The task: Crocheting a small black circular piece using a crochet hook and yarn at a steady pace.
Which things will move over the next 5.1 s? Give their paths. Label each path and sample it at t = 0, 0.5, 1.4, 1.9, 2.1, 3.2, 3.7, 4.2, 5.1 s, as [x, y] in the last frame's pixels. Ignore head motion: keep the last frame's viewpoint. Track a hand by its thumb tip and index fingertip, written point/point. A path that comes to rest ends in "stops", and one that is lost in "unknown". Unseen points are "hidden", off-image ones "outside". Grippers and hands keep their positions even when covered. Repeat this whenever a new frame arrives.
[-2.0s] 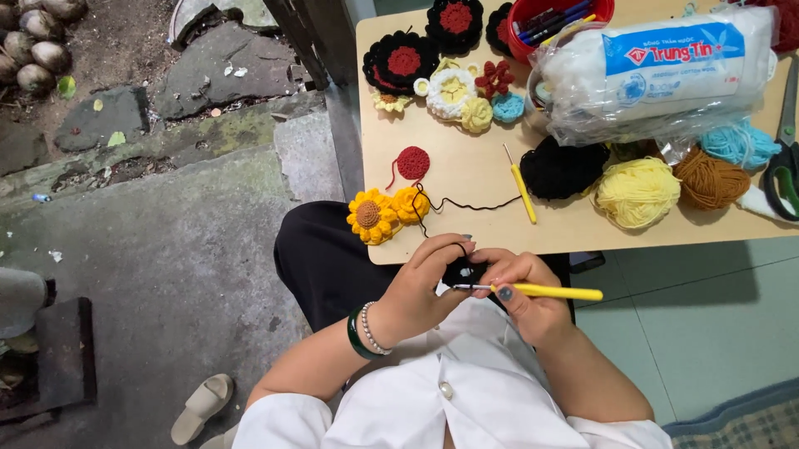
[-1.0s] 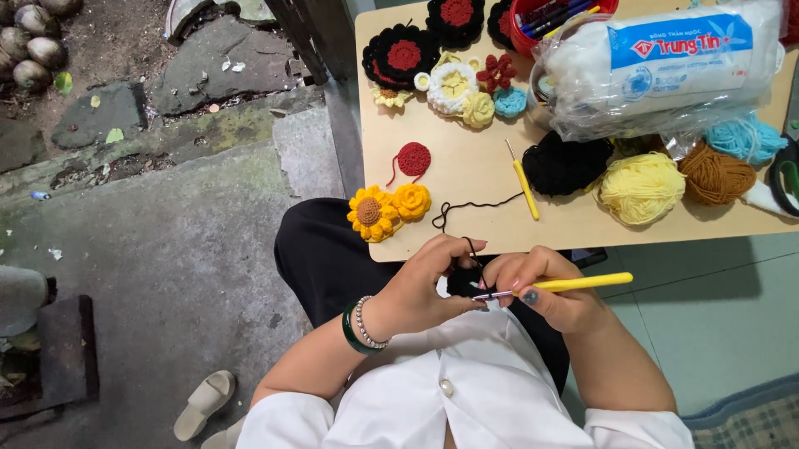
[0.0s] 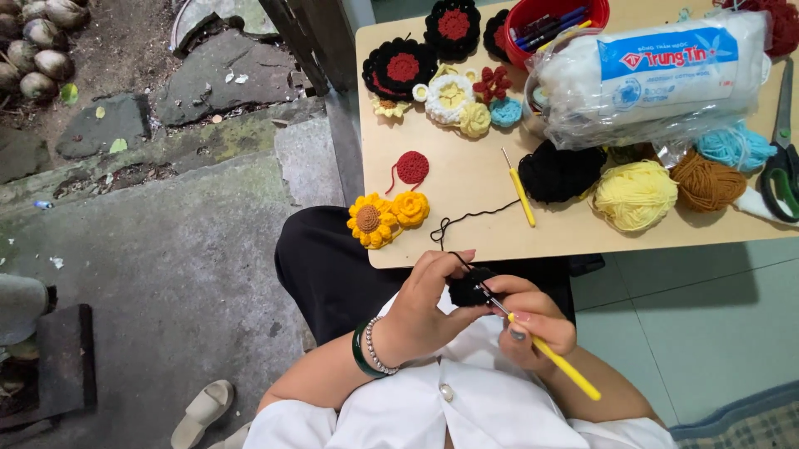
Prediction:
yellow-handled crochet hook: [537, 342] [548, 299] [532, 323] [517, 332] [515, 325] [541, 330] [534, 342] [524, 344] [493, 346]
small black crocheted circle: [472, 288] [468, 293] [460, 293] [456, 290] [454, 290] [458, 301] [456, 296] stops
left hand: [491, 309]/[466, 270] [484, 309]/[473, 254] [464, 296]/[469, 261] [457, 285]/[458, 261] [455, 285]/[458, 259] [459, 298]/[469, 268] [462, 300]/[461, 266] [471, 302]/[463, 267] [464, 297]/[469, 261]
right hand: [521, 333]/[524, 319] [534, 293]/[527, 291] [505, 315]/[506, 306] [493, 315]/[491, 307] [492, 314]/[492, 305] [506, 323]/[503, 317] [503, 328]/[491, 319] [498, 325]/[496, 317] [472, 310]/[481, 302]

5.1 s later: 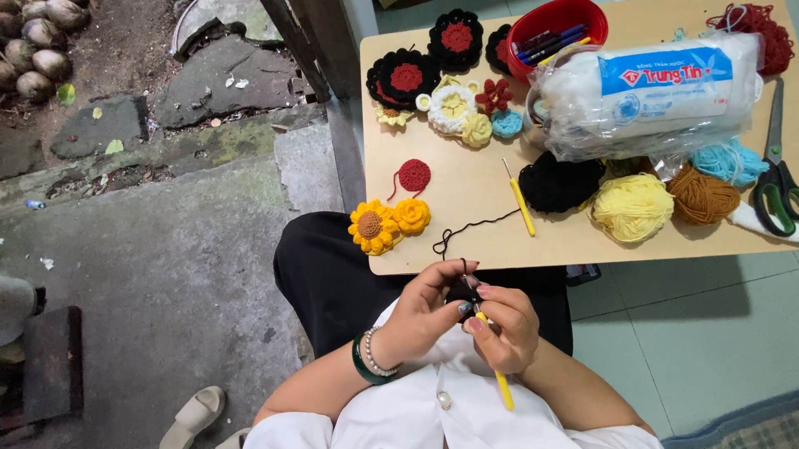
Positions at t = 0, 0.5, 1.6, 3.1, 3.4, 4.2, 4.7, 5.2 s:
yellow-handled crochet hook: [493, 352] [497, 353] [527, 297] [523, 296] [528, 291] [536, 299] [534, 331] [539, 330]
right hand: [472, 316]/[482, 308] [474, 323]/[483, 325] [509, 293]/[509, 294] [500, 291]/[498, 290] [501, 295]/[500, 292] [508, 293]/[508, 292] [494, 317]/[499, 314] [500, 319]/[506, 316]

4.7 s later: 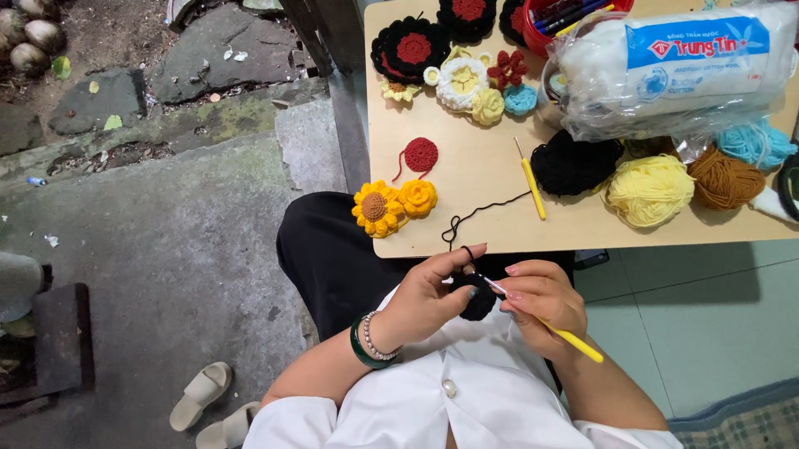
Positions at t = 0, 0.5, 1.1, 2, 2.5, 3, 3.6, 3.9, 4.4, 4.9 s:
yellow-handled crochet hook: [542, 321] [547, 320] [550, 315] [548, 291] [536, 284] [532, 275] [544, 296] [548, 303] [550, 309] [555, 319]
left hand: [473, 289]/[480, 246] [470, 290]/[481, 250] [470, 290]/[483, 257] [469, 295]/[487, 267] [474, 291]/[479, 245] [475, 274]/[480, 243] [471, 275]/[483, 251] [471, 276]/[485, 249] [474, 289]/[481, 250] [471, 298]/[487, 262]
right hand: [500, 306]/[505, 303] [506, 307]/[513, 305] [513, 311]/[514, 307] [504, 290]/[505, 293] [512, 277]/[511, 278] [513, 267]/[512, 263] [517, 293]/[512, 287] [518, 297]/[509, 297] [515, 299]/[505, 301] [520, 312]/[509, 312]

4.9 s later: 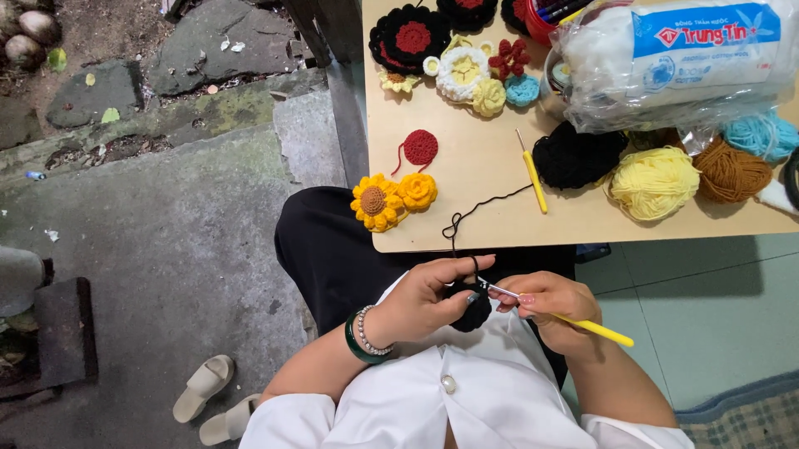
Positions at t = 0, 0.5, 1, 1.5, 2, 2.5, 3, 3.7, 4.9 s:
yellow-handled crochet hook: [557, 316] [552, 325] [530, 311] [527, 314] [533, 297] [551, 299] [563, 283] [527, 279] [545, 290]
small black crocheted circle: [468, 307] [471, 303] [470, 287] [472, 278] [470, 283] [475, 294] [480, 296] [466, 280] [469, 283]
left hand: [471, 294]/[488, 257] [472, 290]/[486, 250] [466, 278]/[469, 248] [469, 277]/[465, 256] [464, 275]/[460, 236] [475, 283]/[475, 240] [479, 288]/[492, 257] [475, 276]/[469, 227] [471, 273]/[469, 229]
right hand: [521, 309]/[510, 308] [516, 315]/[515, 310] [506, 301]/[511, 292] [512, 302]/[513, 293] [517, 297]/[513, 287] [533, 301]/[522, 295] [534, 279]/[525, 282] [522, 272]/[512, 270] [524, 281]/[514, 280]

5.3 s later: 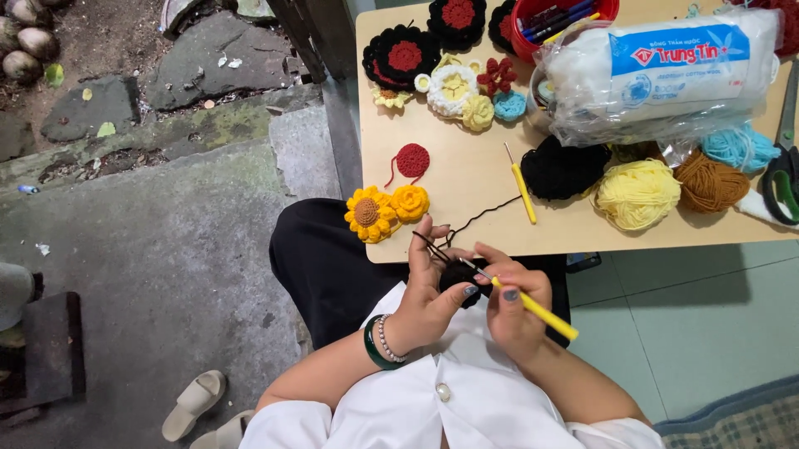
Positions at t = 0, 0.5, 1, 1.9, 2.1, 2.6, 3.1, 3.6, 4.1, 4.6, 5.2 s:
yellow-handled crochet hook: [518, 297] [538, 288] [548, 244] [531, 269] [544, 266] [544, 280] [534, 287] [520, 282] [532, 249] [533, 262] [540, 261]
small black crocheted circle: [462, 281] [476, 283] [504, 277] [477, 271] [486, 277] [490, 279] [491, 271] [487, 260] [494, 259] [494, 261] [503, 251]
left hand: [471, 283]/[427, 217] [406, 222]/[414, 198] [465, 308]/[459, 301] [490, 286]/[468, 253] [490, 299]/[471, 259] [445, 279]/[459, 264] [479, 283]/[483, 247] [474, 276]/[446, 214] [449, 254]/[461, 229] [454, 286]/[464, 270] [424, 283]/[432, 291]
right hand: [512, 286]/[500, 283] [523, 276]/[521, 270] [532, 246]/[523, 251] [533, 264]/[515, 262] [540, 255]/[525, 259] [530, 274]/[520, 266] [516, 275]/[513, 265] [494, 265]/[484, 257] [526, 244]/[514, 242] [523, 255]/[514, 250] [524, 246]/[516, 242]

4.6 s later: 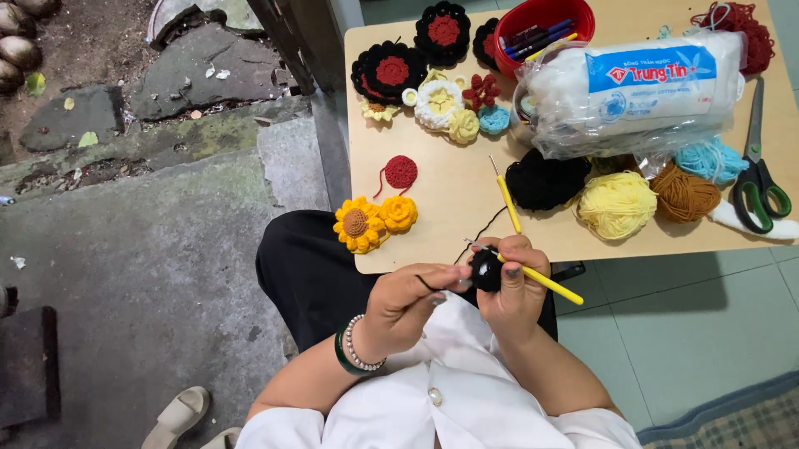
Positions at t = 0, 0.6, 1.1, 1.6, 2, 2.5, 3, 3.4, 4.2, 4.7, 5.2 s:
yellow-handled crochet hook: [524, 271] [531, 269] [581, 263] [532, 237] [500, 232] [489, 258] [497, 260] [494, 265] [507, 273] [537, 250] [521, 264]
small black crocheted circle: [487, 269] [495, 260] [538, 257] [494, 248] [469, 240] [459, 247] [454, 257] [455, 255] [453, 262] [496, 258] [487, 277]
left hand: [449, 294]/[459, 279] [419, 292]/[427, 300] [365, 251]/[384, 282] [486, 269]/[484, 235] [462, 251]/[460, 223] [456, 248]/[453, 230] [442, 254]/[437, 230] [455, 275]/[452, 236] [454, 288]/[448, 237] [467, 287]/[456, 255] [463, 315]/[439, 322]
right hand: [515, 263]/[506, 258] [516, 255]/[508, 251] [568, 253]/[556, 249] [532, 226]/[509, 224] [490, 222]/[474, 207] [477, 247]/[477, 219] [478, 254]/[467, 222] [472, 256]/[473, 223] [484, 262]/[475, 240] [542, 243]/[521, 228] [502, 263]/[484, 250]

